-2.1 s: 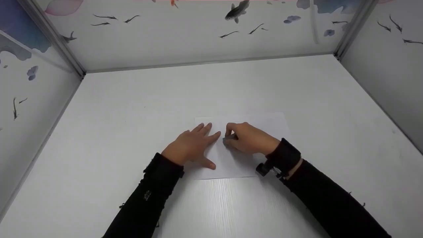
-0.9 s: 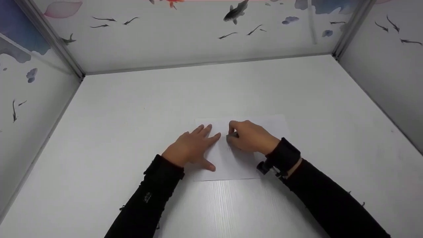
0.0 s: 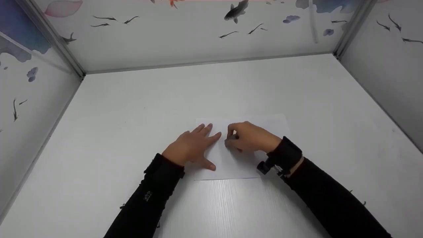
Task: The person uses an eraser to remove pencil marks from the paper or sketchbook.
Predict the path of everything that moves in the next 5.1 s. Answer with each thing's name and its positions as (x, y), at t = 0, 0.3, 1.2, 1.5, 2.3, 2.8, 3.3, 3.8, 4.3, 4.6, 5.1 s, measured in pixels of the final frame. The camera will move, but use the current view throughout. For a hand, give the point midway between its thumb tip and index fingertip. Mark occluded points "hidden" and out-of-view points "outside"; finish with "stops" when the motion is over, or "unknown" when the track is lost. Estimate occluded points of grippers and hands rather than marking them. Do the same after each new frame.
gray eraser: (230, 140) (230, 143) (231, 141) (231, 141) (231, 140) (234, 135) (232, 139) (235, 134) (232, 139) (232, 138) (239, 130)

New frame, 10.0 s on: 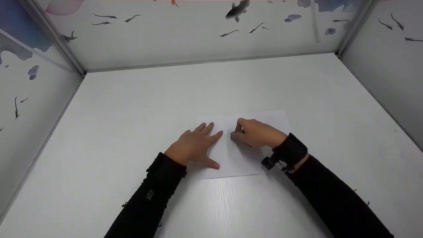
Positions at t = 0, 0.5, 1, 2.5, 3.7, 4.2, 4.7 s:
right hand: (239, 135) (240, 134) (238, 137) (239, 139) (238, 142) stops

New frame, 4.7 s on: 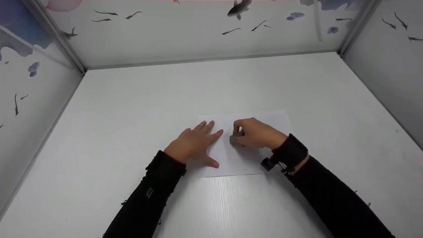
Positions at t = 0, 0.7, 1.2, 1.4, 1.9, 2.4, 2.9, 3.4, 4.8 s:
gray eraser: (235, 138) (234, 139) (236, 136) (234, 142) (239, 135) (234, 144) (236, 136) (243, 125) (230, 146)
right hand: (237, 143) (237, 142) (238, 140) (238, 143) (239, 141) (237, 143) (239, 139) (245, 126) (235, 145)

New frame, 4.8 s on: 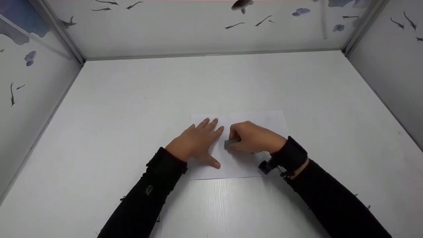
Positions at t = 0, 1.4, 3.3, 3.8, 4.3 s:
gray eraser: (230, 143) (234, 136) (233, 140) (234, 140) (235, 135)

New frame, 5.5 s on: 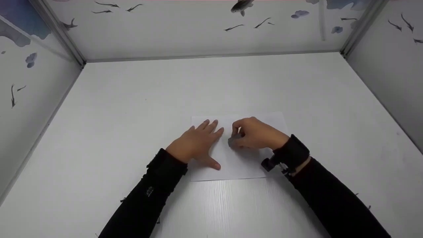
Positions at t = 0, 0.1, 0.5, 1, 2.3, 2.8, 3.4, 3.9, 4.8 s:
gray eraser: (234, 139) (234, 139) (232, 147) (234, 138) (237, 138) (235, 141) (234, 144) (235, 140) (240, 129)
right hand: (237, 145) (237, 145) (235, 148) (237, 145) (239, 143) (238, 144) (237, 147) (238, 145) (240, 136)

